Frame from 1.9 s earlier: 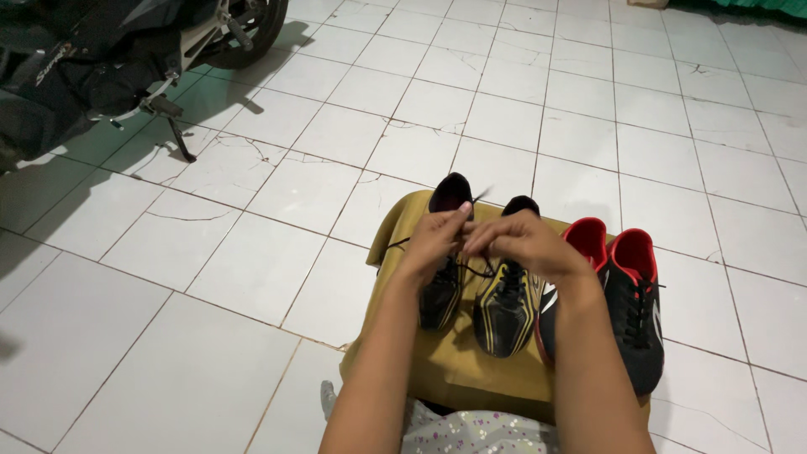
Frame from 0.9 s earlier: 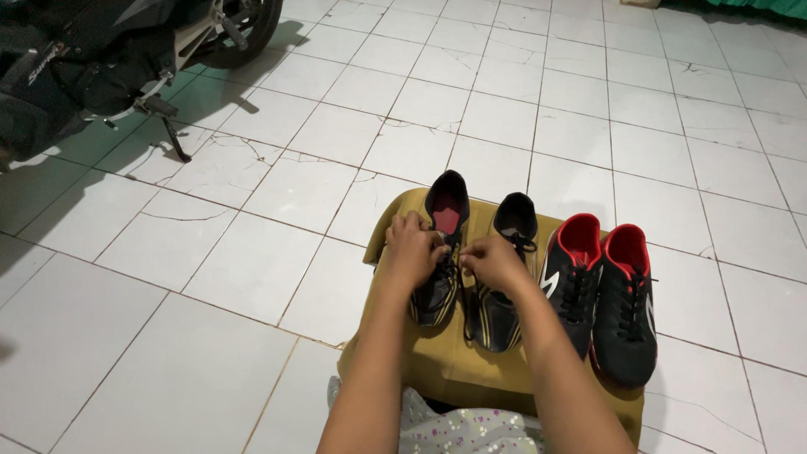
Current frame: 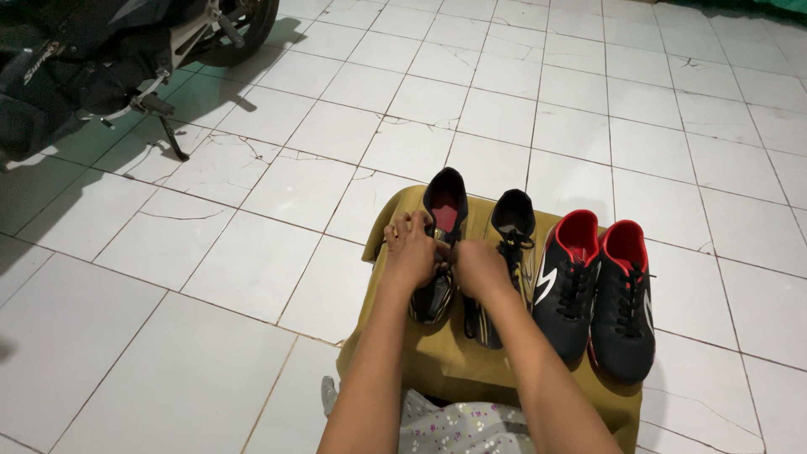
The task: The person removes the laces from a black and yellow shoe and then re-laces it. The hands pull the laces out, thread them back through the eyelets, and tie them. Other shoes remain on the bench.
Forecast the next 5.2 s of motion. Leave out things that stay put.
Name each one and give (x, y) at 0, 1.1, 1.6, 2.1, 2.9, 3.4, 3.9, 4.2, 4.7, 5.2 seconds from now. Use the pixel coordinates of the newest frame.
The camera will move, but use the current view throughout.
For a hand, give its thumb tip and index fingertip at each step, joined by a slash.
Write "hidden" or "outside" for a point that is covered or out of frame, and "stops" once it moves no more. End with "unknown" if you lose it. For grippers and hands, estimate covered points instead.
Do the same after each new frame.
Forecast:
black shoelace: (446, 262) (446, 257) (447, 258) (451, 257) (447, 256) (444, 255) (432, 248) (426, 239) (435, 240) (436, 240)
left hand: (441, 268)/(448, 257) (442, 265)/(445, 256) (443, 266)/(446, 260) (445, 265)/(447, 256) (437, 260)/(441, 253) (425, 248)/(432, 240) (411, 228)/(415, 216) (395, 209)/(398, 203) (425, 210)/(425, 207) (426, 221)/(428, 214)
right hand: (459, 266)/(459, 262) (455, 262)/(451, 241) (457, 258)/(458, 241) (460, 260)/(462, 247) (472, 262)/(450, 243) (472, 260)/(453, 242) (468, 255)/(454, 244) (461, 252)/(453, 245) (442, 261)/(447, 253) (446, 252)/(448, 246)

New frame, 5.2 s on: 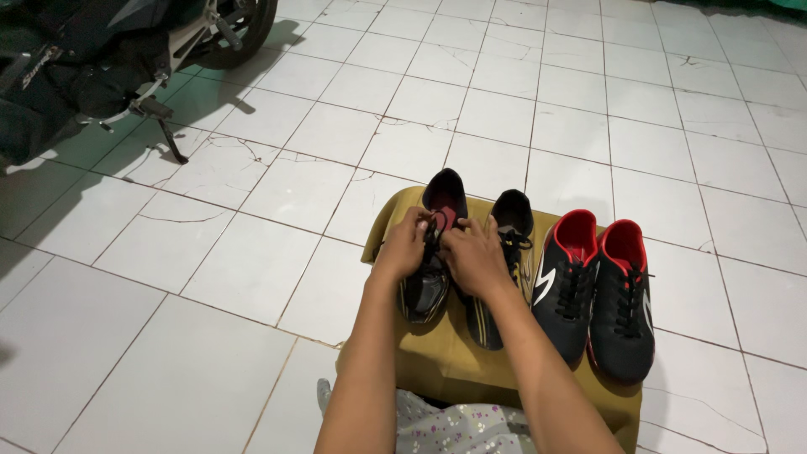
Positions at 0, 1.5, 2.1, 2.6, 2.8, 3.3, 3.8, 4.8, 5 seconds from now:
left hand: (424, 222)/(426, 214) (430, 216)/(422, 215) (423, 202)/(416, 202) (433, 255)/(431, 221) (431, 262)/(432, 228) (429, 261)/(433, 229) (429, 264)/(439, 225) (446, 264)/(439, 252) (444, 260)/(437, 250)
right hand: (444, 253)/(446, 247) (452, 254)/(454, 250) (446, 255)/(448, 250) (450, 246)/(451, 242) (451, 233)/(454, 228) (446, 247)/(452, 240) (445, 256)/(445, 249) (447, 241)/(450, 233) (451, 262)/(451, 251)

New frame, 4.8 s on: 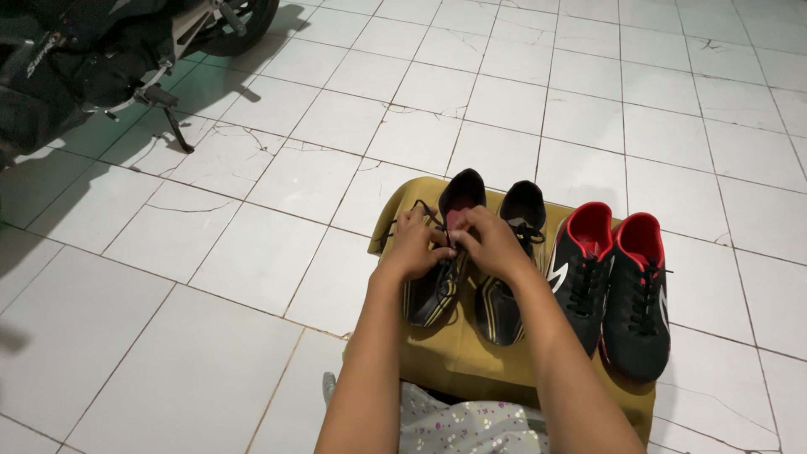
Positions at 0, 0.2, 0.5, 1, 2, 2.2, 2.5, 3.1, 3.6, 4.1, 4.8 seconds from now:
black shoelace: (444, 245) (444, 250) (444, 247) (436, 245) (428, 241) (436, 250) (444, 255) stops
left hand: (454, 257)/(446, 245) (451, 253)/(445, 243) (450, 241)/(441, 235) (443, 221)/(431, 221) (410, 188)/(408, 197) (433, 235)/(424, 228) (446, 278)/(444, 265) (443, 248)/(442, 246) (439, 265)/(442, 251) stops
right hand: (455, 234)/(458, 225) (459, 256)/(459, 243) (465, 257)/(462, 246) (466, 260)/(460, 253) (468, 259)/(463, 253) (467, 258)/(459, 249) (470, 255)/(462, 247) (458, 267)/(461, 261) (460, 263)/(462, 262) (459, 273)/(462, 265) (460, 270)/(458, 260)

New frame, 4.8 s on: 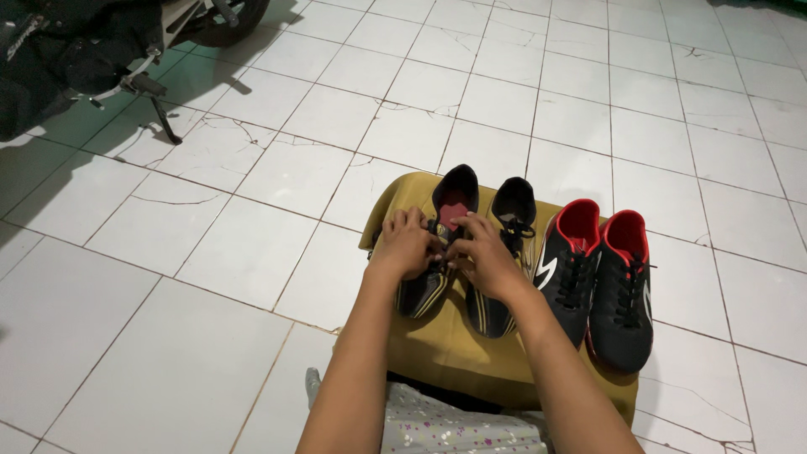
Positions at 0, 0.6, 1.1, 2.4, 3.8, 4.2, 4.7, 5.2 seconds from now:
black shoelace: (439, 251) (436, 248) (433, 248) (436, 250) (428, 241) (429, 243) (435, 241) (439, 227)
left hand: (437, 261)/(440, 253) (434, 239)/(440, 233) (428, 233)/(431, 224) (432, 253)/(431, 244) (416, 228)/(422, 211) (425, 245)/(422, 237) (434, 243)/(423, 232) (446, 234)/(440, 224)
right hand: (454, 267)/(452, 257) (451, 255)/(448, 250) (460, 261)/(452, 255) (440, 250)/(445, 246) (446, 249)/(449, 246) (447, 249)/(450, 245) (446, 242)/(453, 239) (455, 219)/(457, 220)

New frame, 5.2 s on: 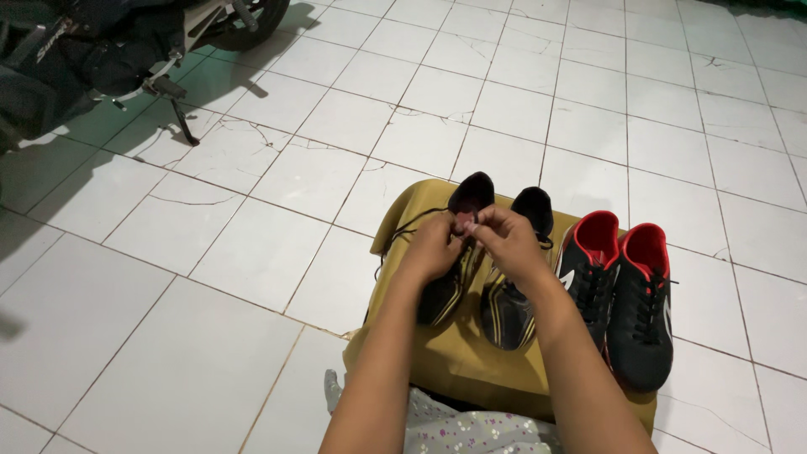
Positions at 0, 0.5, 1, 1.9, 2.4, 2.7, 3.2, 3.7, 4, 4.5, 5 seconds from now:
black shoelace: (454, 232) (456, 236) (439, 250) (444, 246) (438, 261) (440, 261) (436, 260) (436, 261) (436, 260) (440, 259) (442, 254)
left hand: (461, 240)/(454, 230) (441, 199)/(447, 195) (380, 177)/(392, 174) (446, 233)/(440, 219) (428, 247)/(428, 243) (430, 251)/(431, 248) (434, 251)/(430, 245) (433, 250)/(430, 241) (442, 256)/(428, 243) stops
right hand: (471, 225)/(473, 226) (479, 231)/(476, 238) (475, 292)/(475, 293) (448, 234)/(447, 224) (454, 252)/(452, 247) (453, 255)/(452, 249) (443, 260)/(448, 255) (442, 261)/(445, 255) (442, 258)/(447, 254) (450, 256)/(450, 252) (453, 244)/(456, 244)

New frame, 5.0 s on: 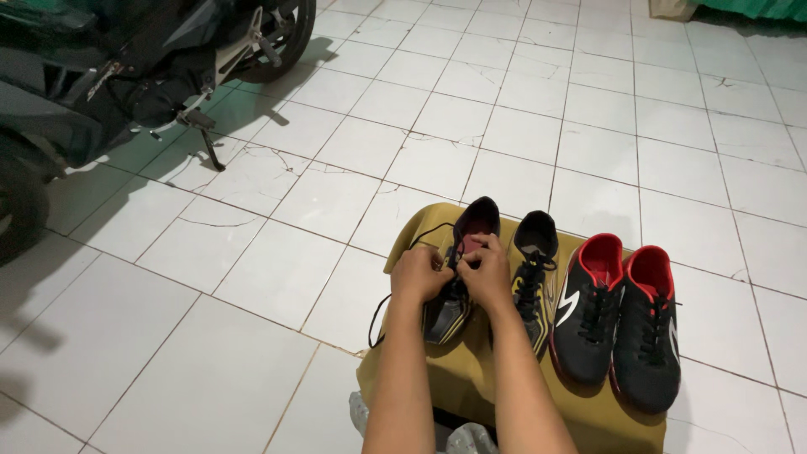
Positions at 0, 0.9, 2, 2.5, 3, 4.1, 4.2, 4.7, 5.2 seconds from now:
right hand: (463, 261)/(466, 261) (520, 234)/(522, 235) (458, 274)/(462, 268) (477, 262)/(480, 259) (501, 249)/(505, 251) (457, 272)/(457, 265) (457, 273)/(458, 267) (466, 267)/(468, 264) (492, 247)/(496, 248)

